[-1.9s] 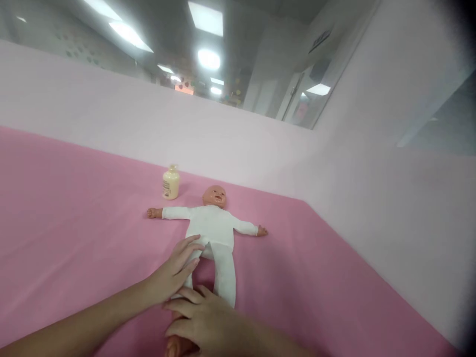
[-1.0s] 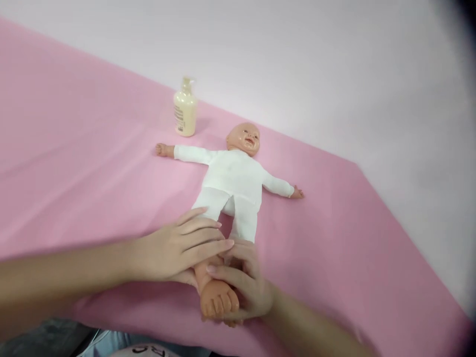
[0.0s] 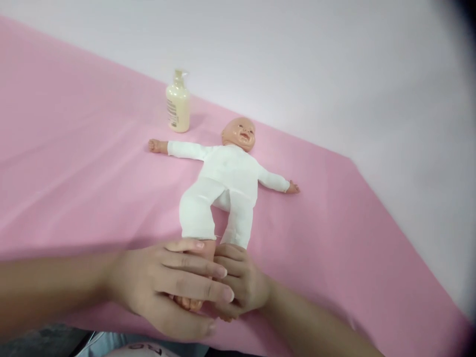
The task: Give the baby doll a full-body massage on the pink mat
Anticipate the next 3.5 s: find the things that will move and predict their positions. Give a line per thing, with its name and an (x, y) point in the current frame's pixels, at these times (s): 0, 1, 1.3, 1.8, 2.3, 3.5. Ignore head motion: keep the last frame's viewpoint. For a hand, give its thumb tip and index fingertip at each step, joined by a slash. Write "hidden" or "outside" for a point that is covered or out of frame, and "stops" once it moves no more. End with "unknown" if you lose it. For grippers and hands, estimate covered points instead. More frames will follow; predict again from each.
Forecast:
left hand: (200, 315)/(203, 323) (203, 299)/(218, 298) (205, 268)/(221, 254) (196, 321)/(207, 280) (190, 311)/(192, 302) (190, 325)/(183, 316)
right hand: (206, 298)/(202, 290) (203, 290)/(200, 283) (205, 289)/(205, 286) (207, 287)/(203, 286) (203, 295)/(201, 287) (205, 282)/(205, 282)

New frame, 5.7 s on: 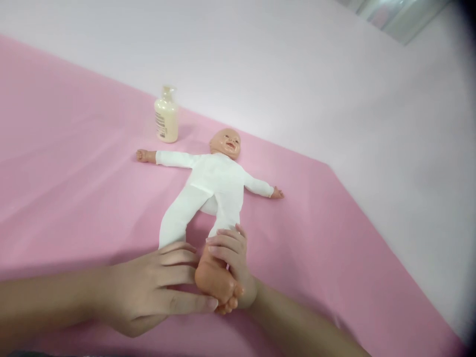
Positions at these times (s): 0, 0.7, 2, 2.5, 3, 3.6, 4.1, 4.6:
left hand: (180, 298)/(219, 308) (178, 289)/(205, 293) (180, 285)/(193, 301) (185, 307)/(209, 317) (187, 302)/(205, 310) (181, 298)/(199, 308) (192, 299)/(195, 310) (190, 294)/(187, 307)

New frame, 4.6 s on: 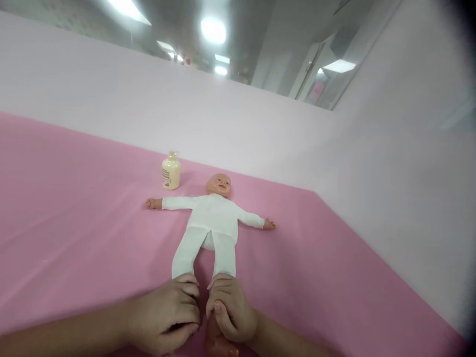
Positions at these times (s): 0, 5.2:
right hand: (214, 303)/(210, 320) (227, 225)/(224, 207)

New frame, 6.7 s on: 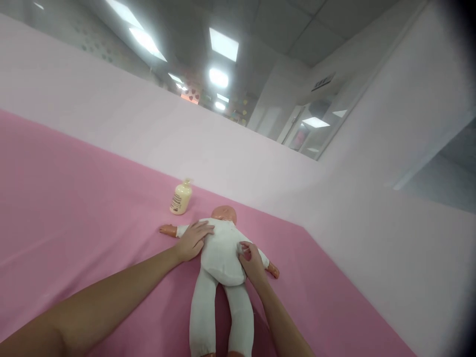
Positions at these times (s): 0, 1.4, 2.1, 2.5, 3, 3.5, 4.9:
baby doll in white outfit: (223, 262) (220, 261) (213, 261) (211, 258) (223, 265) stops
left hand: (202, 240)/(213, 235) (202, 237)/(210, 227) (204, 234)/(211, 225) (199, 219)/(208, 212) (221, 247)/(230, 241) (215, 246)/(216, 230) (223, 258)/(226, 253)
right hand: (240, 253)/(239, 241) (218, 217)/(231, 206) (187, 181)/(196, 166) (184, 195)/(193, 184) (213, 236)/(211, 222) (218, 254)/(226, 238) (230, 246)/(227, 245)

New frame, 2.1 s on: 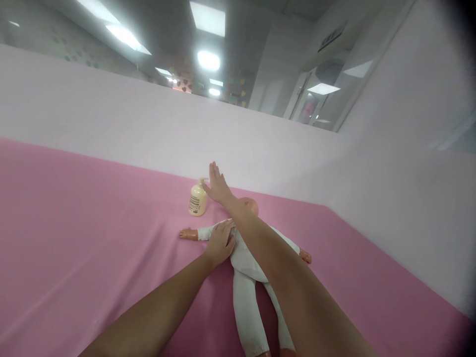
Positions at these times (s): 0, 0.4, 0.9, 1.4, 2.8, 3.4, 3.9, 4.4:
baby doll in white outfit: (247, 263) (246, 261) (260, 267) (256, 265) (259, 266) (256, 265) (264, 268) (256, 267)
left hand: (232, 236)/(237, 225) (225, 222)/(231, 212) (253, 249)/(261, 240) (245, 246)/(242, 229) (258, 259)/(260, 253) (256, 250)/(250, 230) (259, 259)/(253, 262) (256, 251)/(251, 240)
right hand: (204, 183)/(210, 165) (204, 199)/(210, 185) (244, 238)/(237, 223) (251, 255)/(255, 236) (262, 245)/(258, 244) (258, 242)/(259, 228) (271, 264)/(274, 270) (259, 242)/(256, 235)

